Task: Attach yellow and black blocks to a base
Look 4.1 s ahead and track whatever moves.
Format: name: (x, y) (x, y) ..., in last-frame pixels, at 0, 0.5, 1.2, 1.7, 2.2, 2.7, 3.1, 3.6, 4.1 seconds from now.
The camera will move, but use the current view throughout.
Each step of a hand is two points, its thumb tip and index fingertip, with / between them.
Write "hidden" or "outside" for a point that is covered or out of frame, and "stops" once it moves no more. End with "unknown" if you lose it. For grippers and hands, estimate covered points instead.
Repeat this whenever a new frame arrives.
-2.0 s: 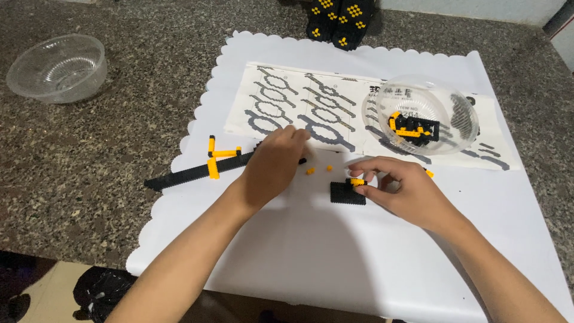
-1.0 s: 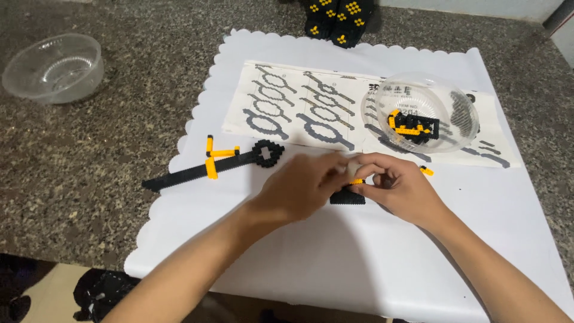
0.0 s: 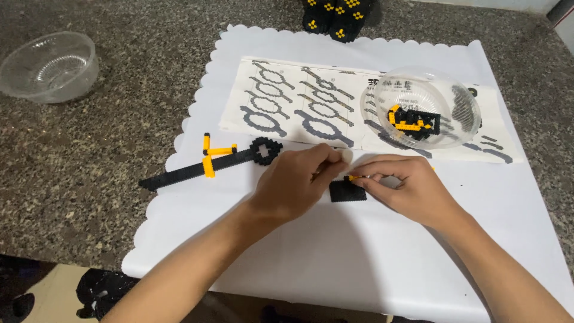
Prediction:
small white plastic hammer: (344, 156) (348, 163) (345, 161) (346, 157) (341, 164) (341, 164) (335, 149) (273, 150) (280, 152)
left hand: (338, 166)/(337, 165) (342, 170)/(341, 172) (336, 171)/(338, 173) (342, 168)/(341, 172) (335, 170)/(331, 175) (334, 177)/(329, 182) (330, 158)/(326, 161) (301, 156)/(308, 144) (345, 190)/(362, 170)
right hand: (356, 181)/(346, 176) (357, 181)/(349, 183) (356, 181)/(350, 186) (358, 181)/(350, 187) (357, 181)/(351, 187) (357, 180)/(350, 185) (355, 182)/(342, 179) (362, 179)/(344, 176) (432, 116)/(425, 110)

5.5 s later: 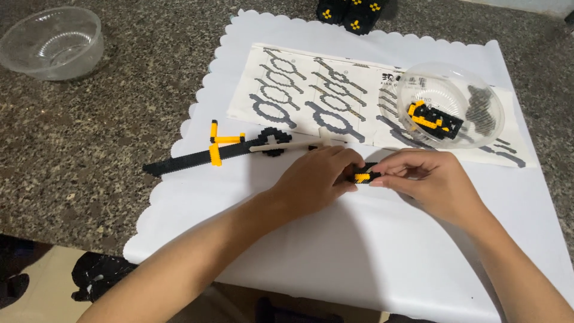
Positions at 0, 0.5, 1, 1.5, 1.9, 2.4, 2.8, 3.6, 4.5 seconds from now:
left hand: (351, 187)/(358, 169) (367, 175)/(373, 170) (352, 168)/(354, 167) (348, 170)/(350, 167) (348, 171)/(350, 171) (348, 171)/(350, 170) (348, 171)/(351, 169) (351, 174)/(352, 173) (345, 175)/(352, 174)
right hand: (374, 182)/(371, 172) (369, 179)/(392, 152) (362, 186)/(363, 156) (365, 186)/(361, 159) stops

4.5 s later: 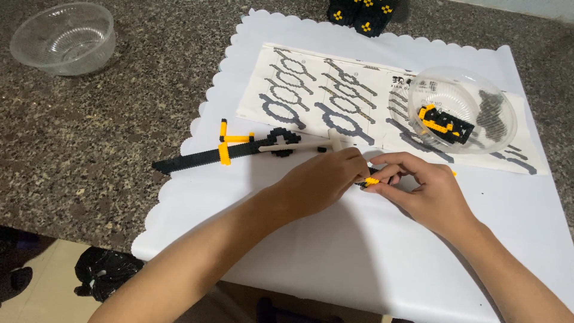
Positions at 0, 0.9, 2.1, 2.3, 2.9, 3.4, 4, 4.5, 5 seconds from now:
small white plastic hammer: (306, 144) (376, 162) (412, 180) (411, 168) (378, 153) (350, 140) (373, 136) stops
black base plate with yellow and black blocks: (371, 179) (373, 181) (379, 183) (374, 183) (387, 168) (394, 171) (388, 172) (389, 188) (386, 185)
left hand: (354, 178)/(361, 177) (355, 166)/(361, 164) (368, 180)/(382, 170) (365, 171)/(380, 158) (339, 151)/(345, 147) (352, 150)/(361, 143) (352, 160)/(353, 156) (351, 161)/(351, 159) (341, 154)/(348, 148)
right hand: (371, 191)/(370, 164) (378, 191)/(374, 159) (384, 198)/(374, 161) (382, 200)/(371, 161) (395, 177)/(395, 144) (397, 172)/(394, 158) (385, 182)/(383, 154) (383, 187)/(390, 148) (385, 184)/(382, 166)

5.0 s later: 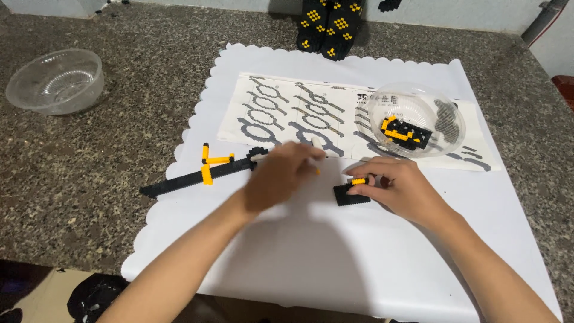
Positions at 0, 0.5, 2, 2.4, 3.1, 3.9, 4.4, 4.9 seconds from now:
bunch of black and yellow block pieces: (405, 133) (405, 133) (389, 149) (385, 150) (383, 152) (386, 153) (393, 146) (389, 145)
left hand: (310, 167)/(316, 162) (297, 162)/(299, 159) (301, 165)/(303, 163) stops
right hand: (350, 191)/(347, 175) (385, 155)/(383, 144) (402, 153)/(397, 129) (396, 155)/(388, 131) (397, 157)/(390, 131) (381, 158)/(380, 140) (403, 150)/(393, 148) (399, 153)/(391, 147)

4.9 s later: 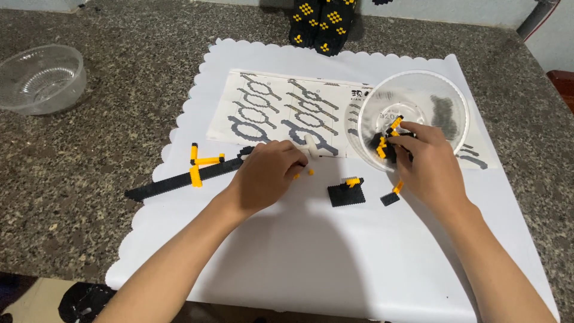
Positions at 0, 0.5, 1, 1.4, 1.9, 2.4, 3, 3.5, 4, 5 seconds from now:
clear plastic bowl: (413, 121) (405, 126) (392, 124) (393, 124) stops
bunch of black and yellow block pieces: (390, 143) (379, 149) (375, 149) (376, 149) (376, 149) (373, 152) (373, 145) stops
left hand: (300, 167)/(303, 164) (356, 196)/(364, 159) (352, 198)/(355, 166) (356, 199)/(359, 165) (357, 197)/(361, 164) (359, 196)/(360, 164) (352, 174)/(361, 147) (347, 169)/(348, 163) (343, 176)/(348, 173) (344, 186)/(345, 184)
right hand: (400, 151)/(392, 144) (391, 156)/(381, 149) (387, 155)/(378, 150) (382, 156)/(377, 148) (378, 157)/(375, 150) (376, 160)/(374, 155) (374, 155)/(371, 156) (365, 185)/(360, 164) (360, 189)/(354, 170) (361, 191)/(356, 171)

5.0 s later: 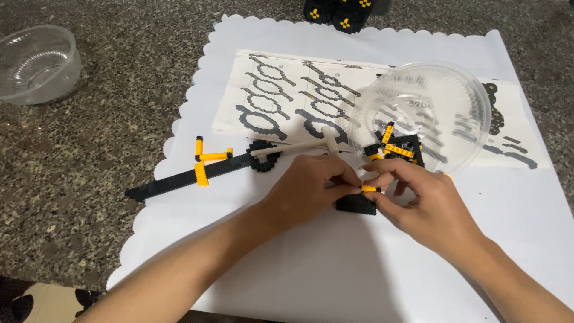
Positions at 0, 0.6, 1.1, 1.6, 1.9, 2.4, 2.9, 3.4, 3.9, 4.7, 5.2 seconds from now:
small white plastic hammer: (300, 145) (300, 145) (300, 145) (300, 145) (300, 145) (300, 145) (306, 149) (322, 145) (339, 166) (348, 174) (348, 176)
left hand: (355, 190)/(357, 187) (355, 190)/(357, 187) (353, 186)/(357, 189) (349, 185)/(355, 191) (339, 190)/(357, 189) (319, 140)/(317, 137) (291, 166)/(288, 153) (299, 143)/(312, 148) (328, 166)/(321, 170) (331, 175)/(340, 166) (327, 177)/(337, 169)
right hand: (375, 196)/(370, 172) (375, 196)/(369, 174) (375, 195)/(368, 173) (375, 196)/(368, 173) (376, 195)/(371, 168) (370, 193)/(367, 182) (370, 193)/(361, 187) (367, 194)/(360, 184) (364, 193)/(367, 186) (369, 192)/(368, 190) (370, 192)/(367, 187)

